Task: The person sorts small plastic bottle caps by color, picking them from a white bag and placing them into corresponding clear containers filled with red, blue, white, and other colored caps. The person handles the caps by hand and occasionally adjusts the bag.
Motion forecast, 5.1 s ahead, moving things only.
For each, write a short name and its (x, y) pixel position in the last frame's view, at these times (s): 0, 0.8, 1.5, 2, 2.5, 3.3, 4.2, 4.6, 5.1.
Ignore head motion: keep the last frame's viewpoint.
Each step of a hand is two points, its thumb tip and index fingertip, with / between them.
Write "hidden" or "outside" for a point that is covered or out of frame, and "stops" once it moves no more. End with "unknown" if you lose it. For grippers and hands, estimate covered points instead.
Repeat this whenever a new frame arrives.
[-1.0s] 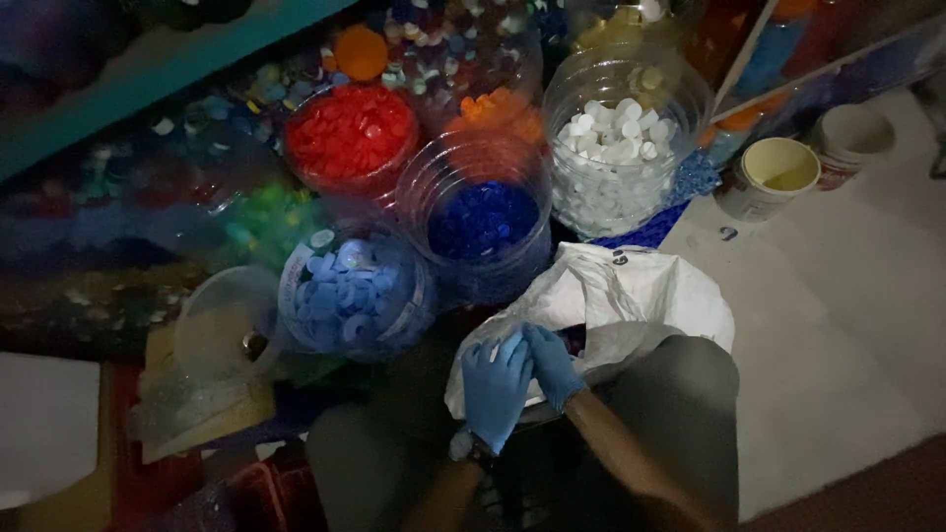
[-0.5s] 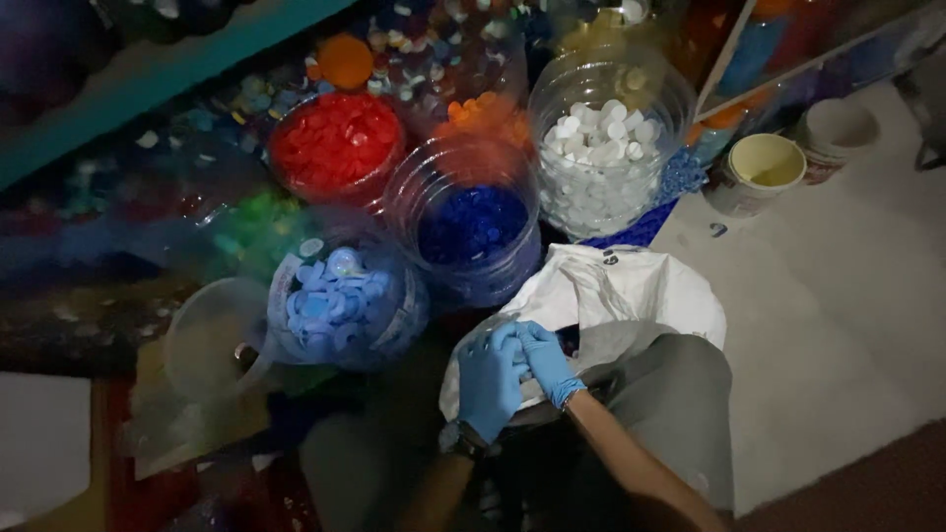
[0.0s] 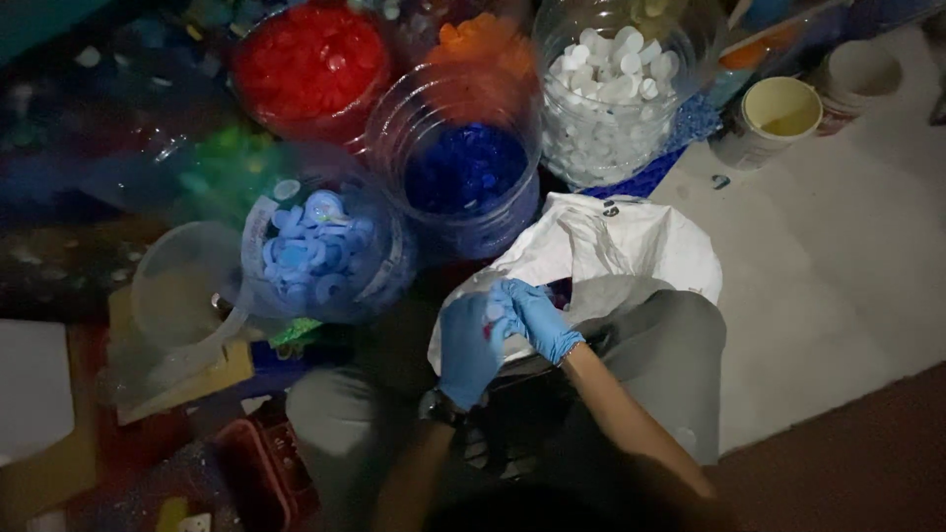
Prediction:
small pale plastic bottle cap: (497, 312) (473, 335) (460, 337) (484, 336) (481, 339) (496, 334) hidden hidden hidden
left hand: (506, 316)/(494, 308) (492, 342)/(482, 328) (471, 338)/(463, 332) (490, 351)/(484, 334) (477, 354)/(474, 329) (490, 356)/(486, 330) (522, 311)/(519, 318) (533, 309)/(517, 309) (522, 326)/(506, 324)
right hand: (493, 284)/(495, 288) (462, 308)/(452, 301) (479, 334)/(477, 331) (486, 346)/(487, 338) (493, 340)/(498, 334) (504, 338)/(504, 326) (536, 324)/(535, 295) (537, 323)/(528, 292) (522, 322)/(518, 293)

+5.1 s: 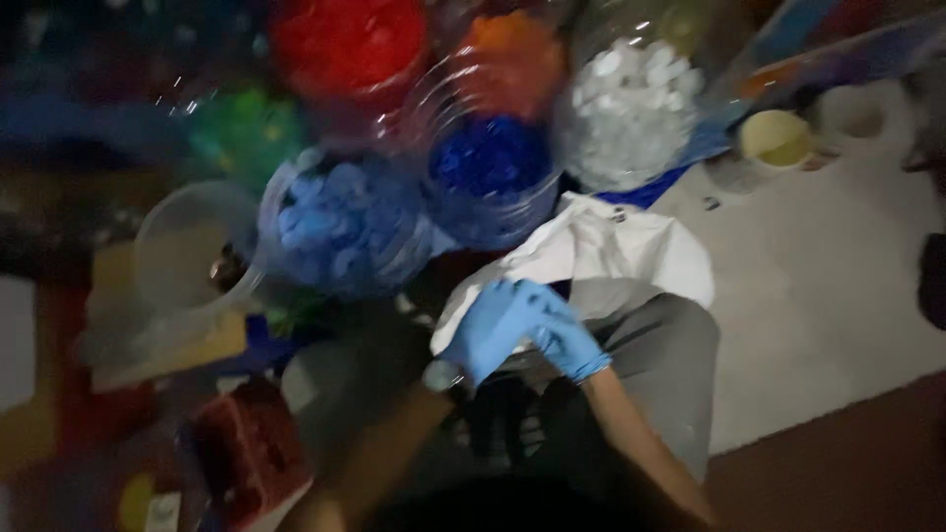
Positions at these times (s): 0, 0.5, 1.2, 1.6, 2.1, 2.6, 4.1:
small pale plastic bottle cap: hidden (483, 327) (499, 334) (504, 341) (502, 342) (486, 335) hidden
left hand: (545, 309)/(528, 306) (477, 323)/(475, 316) (489, 307)/(494, 317) (492, 327)/(494, 338) (496, 319)/(500, 327) (489, 325)/(490, 342) (330, 363)/(326, 341)
right hand: (530, 312)/(527, 284) (507, 315)/(496, 299) (492, 341)/(488, 307) (489, 342)/(490, 332) (488, 335)/(487, 315) (479, 340)/(479, 315) (507, 335)/(506, 330)

